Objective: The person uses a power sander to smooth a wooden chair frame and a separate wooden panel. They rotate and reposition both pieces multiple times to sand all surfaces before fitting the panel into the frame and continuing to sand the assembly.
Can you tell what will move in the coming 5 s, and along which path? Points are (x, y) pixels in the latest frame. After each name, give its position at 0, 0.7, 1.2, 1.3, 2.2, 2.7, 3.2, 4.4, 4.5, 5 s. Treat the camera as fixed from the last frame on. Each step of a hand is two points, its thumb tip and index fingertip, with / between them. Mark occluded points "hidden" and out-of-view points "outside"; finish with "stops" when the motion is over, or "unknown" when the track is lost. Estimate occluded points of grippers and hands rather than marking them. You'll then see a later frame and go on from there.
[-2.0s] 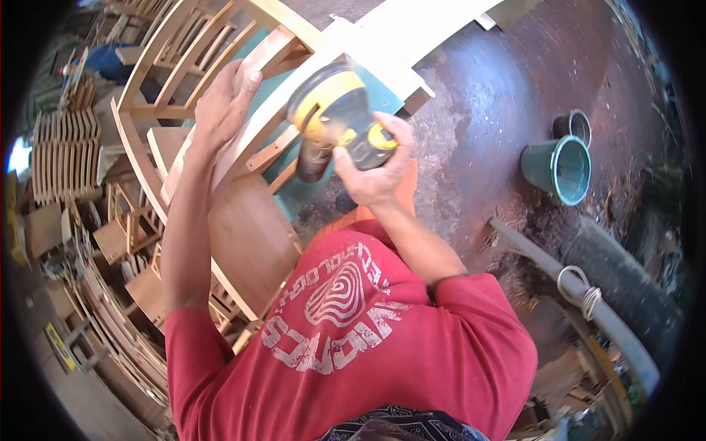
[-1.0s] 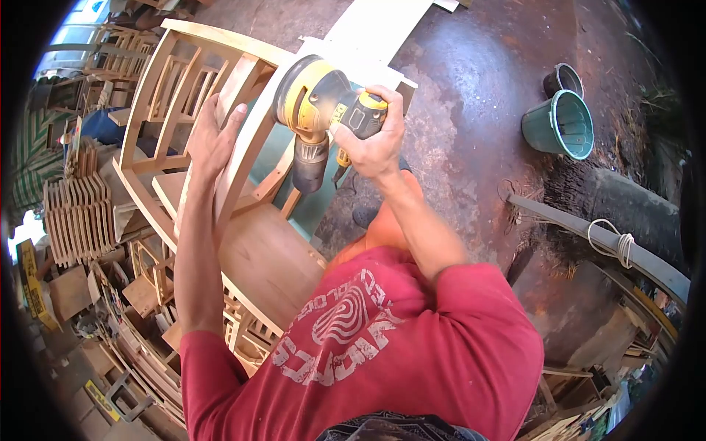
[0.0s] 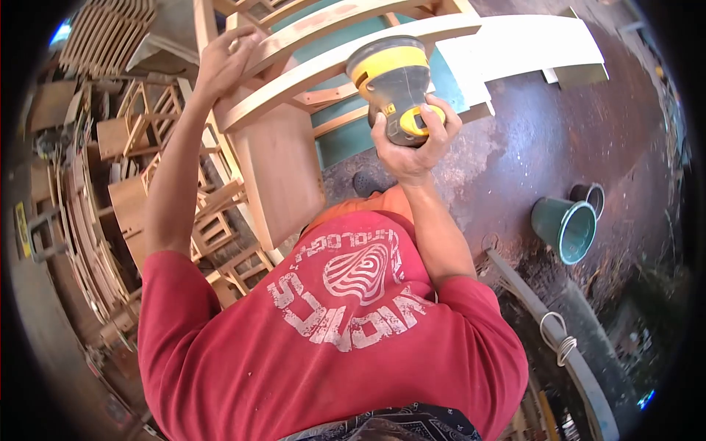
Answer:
yellow and black orbital sander: (395, 90) (332, 106) (445, 64) (465, 54) (260, 134) (241, 147) (236, 148) (256, 141) (254, 141) (248, 144)
left hand: (260, 34)/(259, 23) (326, 113)/(354, 116) (449, 66)/(459, 72) (462, 55)/(478, 63) (254, 156)/(281, 132) (236, 170)/(257, 154) (237, 173)/(255, 156) (254, 166)/(270, 152) (254, 168)/(270, 153) (245, 173)/(260, 156)
right hand: (383, 116)/(422, 107) (329, 146)/(345, 135) (435, 114)/(477, 66) (457, 100)/(494, 49) (303, 186)/(256, 149) (290, 190)/(239, 168) (281, 188)/(224, 178) (298, 187)/(245, 175) (295, 188)/(242, 177) (295, 192)/(237, 182)

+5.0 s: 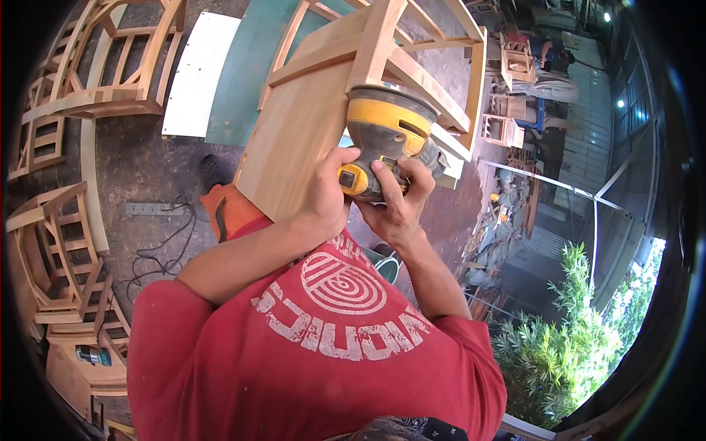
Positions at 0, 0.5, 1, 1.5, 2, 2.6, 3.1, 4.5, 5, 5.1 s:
yellow and black orbital sander: (386, 139) (386, 138) (388, 137) (411, 149) (399, 134) (446, 140) (433, 121) (446, 72) (444, 59) (440, 59)
left hand: (348, 150)/(368, 149) (351, 149)/(373, 147) (352, 147)/(374, 147) (380, 152)/(393, 156) (376, 146)/(395, 149) (460, 213)/(456, 176) (324, 180)/(310, 132) (316, 151)/(300, 117) stops
right hand: (357, 194)/(373, 166) (357, 194)/(377, 164) (361, 192)/(374, 162) (374, 195)/(401, 167) (371, 192)/(401, 159) (460, 167)/(485, 119) (454, 131)/(453, 68) (450, 79)/(440, 25) (448, 67)/(432, 13) (447, 68)/(432, 14)

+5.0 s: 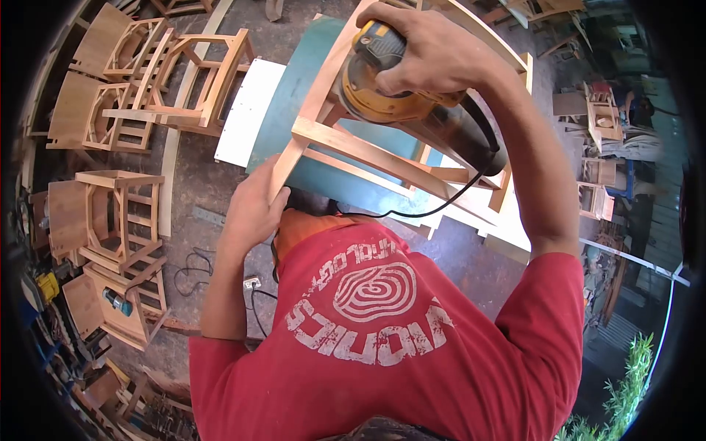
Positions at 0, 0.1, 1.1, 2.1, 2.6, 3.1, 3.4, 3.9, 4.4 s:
yellow and black orbital sander: (386, 75) (380, 77) (441, 116) (429, 110) (381, 87) (470, 122) (507, 149) (490, 151) (452, 133)
left hand: (280, 189)/(274, 156) (282, 189)/(275, 156) (290, 191)/(274, 147) (329, 125)/(320, 92) (331, 125)/(323, 90) (326, 126)/(315, 89) (347, 120)/(345, 72) (463, 169)/(479, 118) (457, 158)/(464, 122)
right hand: (380, 82)/(365, 27) (382, 84)/(364, 28) (450, 126)/(450, 71) (438, 123)/(434, 68) (399, 93)/(383, 30) (470, 124)/(488, 74) (518, 145)/(540, 122) (482, 116)/(513, 109) (543, 201)/(534, 189)

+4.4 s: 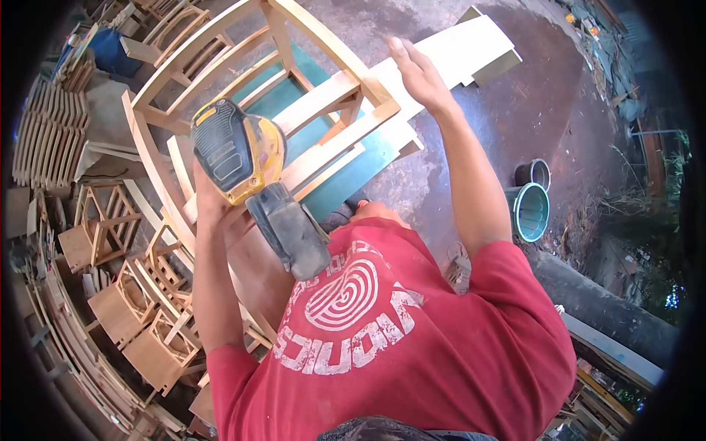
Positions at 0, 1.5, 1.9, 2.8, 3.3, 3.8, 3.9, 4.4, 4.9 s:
yellow and black orbital sander: (240, 152) (300, 84) (281, 102) (284, 97) (201, 182) (189, 199) (193, 199) (177, 168) (171, 174)
left hand: (265, 156)/(241, 129) (328, 97)/(312, 62) (306, 118)/(288, 79) (294, 113)/(278, 94) (216, 179)/(202, 168) (217, 195)/(175, 181) (221, 211)/(177, 197) (231, 246)/(194, 237) (229, 244)/(192, 239)
right hand: (382, 46)/(378, 43) (384, 73)/(365, 79) (379, 73)/(362, 80) (379, 73)/(362, 80) (373, 70)/(375, 67) (176, 230)/(146, 183) (180, 218)/(151, 175) (170, 168)/(140, 147) (170, 167)/(143, 181)

